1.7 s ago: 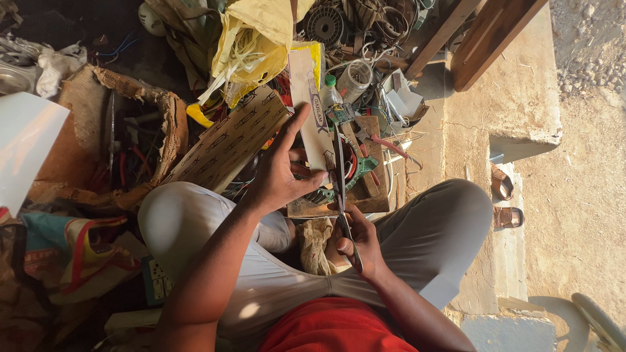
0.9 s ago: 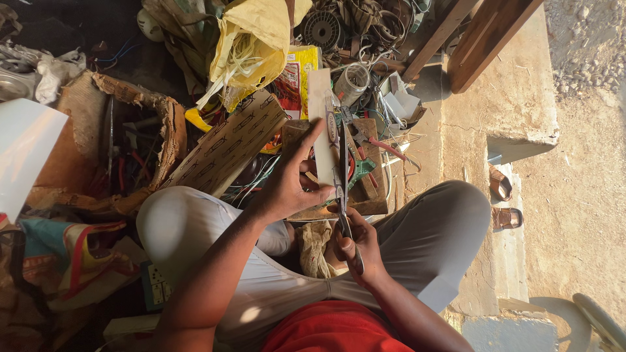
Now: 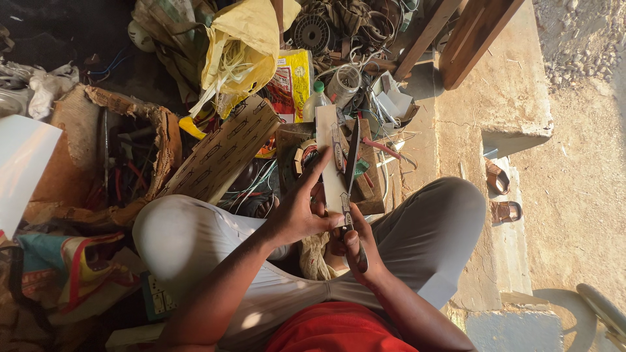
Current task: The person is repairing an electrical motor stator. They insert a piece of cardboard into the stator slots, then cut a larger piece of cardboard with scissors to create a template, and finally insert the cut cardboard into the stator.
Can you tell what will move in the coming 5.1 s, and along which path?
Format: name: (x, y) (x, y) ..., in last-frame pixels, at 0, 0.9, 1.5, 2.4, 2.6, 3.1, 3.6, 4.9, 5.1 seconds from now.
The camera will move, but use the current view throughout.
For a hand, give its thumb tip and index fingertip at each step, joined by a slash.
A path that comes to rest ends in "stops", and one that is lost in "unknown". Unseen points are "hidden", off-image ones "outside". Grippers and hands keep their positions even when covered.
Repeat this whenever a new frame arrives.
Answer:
large metal scissors: (350, 196) (350, 195) (353, 194) (357, 192) (357, 192) (358, 190) (364, 188) (371, 184) (369, 185)
cardboard strip: (332, 159) (335, 170) (339, 176) (342, 182) (342, 182) (344, 186) (349, 192) (283, 145) (283, 147)
left hand: (340, 222)/(327, 148) (344, 233)/(328, 160) (348, 241)/(332, 167) (342, 245)/(335, 170) (342, 246)/(336, 170) (343, 247)/(340, 172) (344, 254)/(346, 181) (320, 193)/(272, 140) (320, 193)/(266, 141)
right hand: (357, 238)/(334, 207) (353, 233)/(336, 207) (360, 240)/(336, 208) (365, 236)/(341, 207) (367, 236)/(340, 207) (371, 232)/(340, 205) (378, 227)/(348, 197) (352, 213)/(354, 198) (353, 218)/(358, 197)

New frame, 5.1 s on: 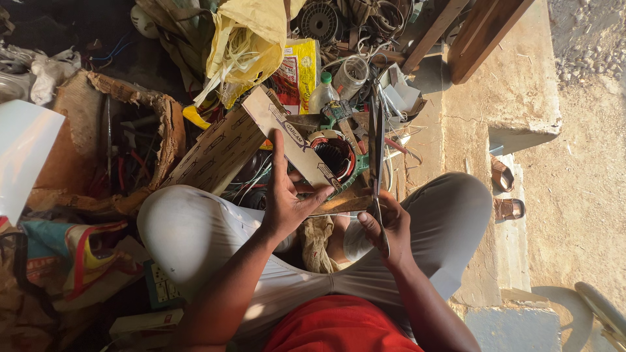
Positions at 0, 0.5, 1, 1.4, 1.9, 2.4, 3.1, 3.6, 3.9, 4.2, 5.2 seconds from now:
large metal scissors: (377, 181) (381, 181) (387, 170) (388, 170) (345, 193) (343, 198) (348, 198) (384, 173) (356, 193) (354, 196) (352, 201)
cardboard strip: (291, 140) (284, 138) (309, 157) (306, 174) (260, 181) (262, 185) (277, 172) (355, 223) (338, 232) (314, 239) (306, 242)
left hand: (327, 188)/(274, 133) (326, 186)/(259, 134) (344, 202)/(298, 143) (329, 200)/(273, 165) (316, 183)/(310, 175) (325, 193)/(323, 178) (332, 196)/(325, 177) (357, 253)/(341, 236) (336, 195)/(340, 190) (335, 198)/(341, 190) (338, 202)/(342, 206)
right hand: (359, 214)/(365, 192) (360, 218)/(371, 191) (361, 203)/(376, 179) (361, 204)/(377, 178) (331, 233)/(359, 192) (327, 244)/(353, 195) (338, 248)/(360, 198) (369, 218)/(385, 191) (347, 239)/(370, 194) (343, 245)/(367, 195) (340, 252)/(362, 200)

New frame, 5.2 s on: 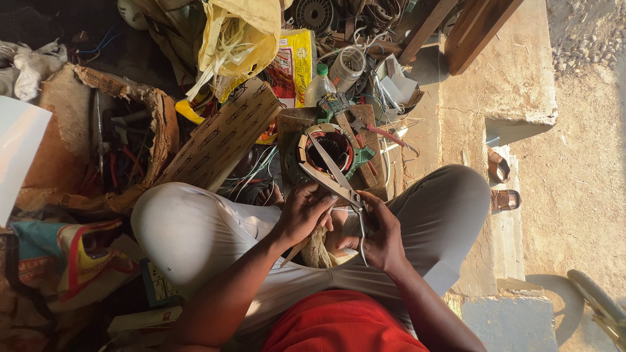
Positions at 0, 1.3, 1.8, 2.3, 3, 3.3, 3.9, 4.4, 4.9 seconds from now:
large metal scissors: (348, 196) (353, 128) (382, 130) stops
cardboard strip: (303, 238) (310, 211) (310, 233) (343, 177) (347, 184) (344, 185) (354, 156) (353, 156) (344, 170)
left hand: (334, 197)/(338, 200) (309, 166)/(304, 155) (341, 199)/(304, 146) (337, 205)/(339, 180) (342, 200)/(334, 183) (333, 189)/(332, 183) (334, 183)/(335, 176) stops
right hand: (337, 247)/(359, 194) (371, 157)/(369, 147) (345, 201)/(330, 191) (362, 168)/(360, 159) (364, 182)/(357, 168) (355, 180)/(342, 170) (351, 174)/(344, 161) stops

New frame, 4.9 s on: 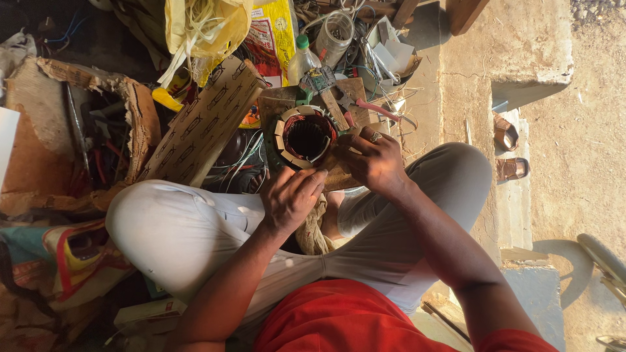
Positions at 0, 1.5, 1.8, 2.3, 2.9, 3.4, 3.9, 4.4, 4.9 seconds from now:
cardboard strip: (335, 162) (333, 162) (335, 160) (349, 145) (345, 113) (340, 104) (339, 107) (340, 106) (337, 101)
left hand: (321, 178)/(321, 170) (314, 160)/(320, 128) (318, 156)/(317, 127) (310, 155)/(318, 121) (324, 158)/(318, 130) stops
right hand: (342, 161)/(332, 152) (344, 168)/(338, 161) (348, 165)/(340, 159) (355, 166)/(336, 148) (344, 135)/(334, 126) (344, 130)/(333, 125) (337, 130)/(329, 125) (343, 140)/(330, 131) (341, 149)/(328, 137)

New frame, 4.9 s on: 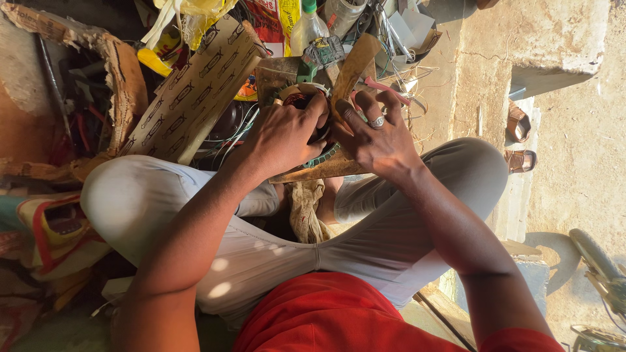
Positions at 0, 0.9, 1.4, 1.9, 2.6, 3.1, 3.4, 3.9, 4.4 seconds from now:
cardboard strip: (346, 83) (332, 134) (325, 147) (315, 149) (313, 147) (314, 146) (380, 115) (364, 119) (361, 116)
left hand: (325, 145)/(317, 116) (301, 149)/(314, 124) (297, 153)/(301, 145) (301, 166)/(299, 144) (294, 140)/(300, 141) (291, 139)/(295, 145) (290, 146)/(287, 146) (295, 148)/(291, 150) (303, 149)/(296, 152)
right hand: (345, 138)/(332, 123) (349, 156)/(332, 140) (334, 149)/(331, 142) (327, 156)/(319, 147) (324, 151)/(316, 146) (325, 150)/(317, 142) (341, 156)/(324, 144) (350, 150)/(336, 139) (352, 151)/(338, 136)

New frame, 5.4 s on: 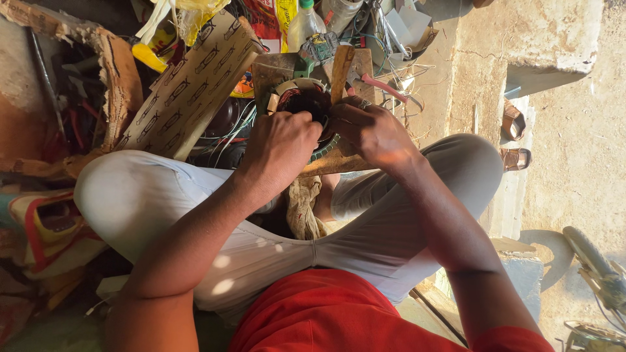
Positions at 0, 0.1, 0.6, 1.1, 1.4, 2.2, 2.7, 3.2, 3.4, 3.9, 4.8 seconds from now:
cardboard strip: (339, 86) (337, 83) (339, 84) (313, 80) (314, 80) (318, 85) (316, 89) stops
left hand: (310, 137)/(305, 137) (305, 136)/(301, 138) (324, 141)/(315, 141) (307, 88)/(304, 67) (307, 82)/(305, 68) (317, 90)/(318, 79) (300, 88)/(307, 79) (303, 88)/(304, 80) (306, 89)/(305, 81) (308, 91)/(309, 82) (323, 150)/(314, 149)
right hand: (349, 141)/(332, 125) (350, 137)/(327, 122) (338, 106)/(344, 92) (336, 97)/(329, 89) (333, 98)/(325, 88) (333, 94)/(327, 88) (323, 98)/(325, 90) (324, 97)/(314, 90) (329, 101)/(327, 94) (332, 99)/(329, 100) (331, 105)/(335, 100)

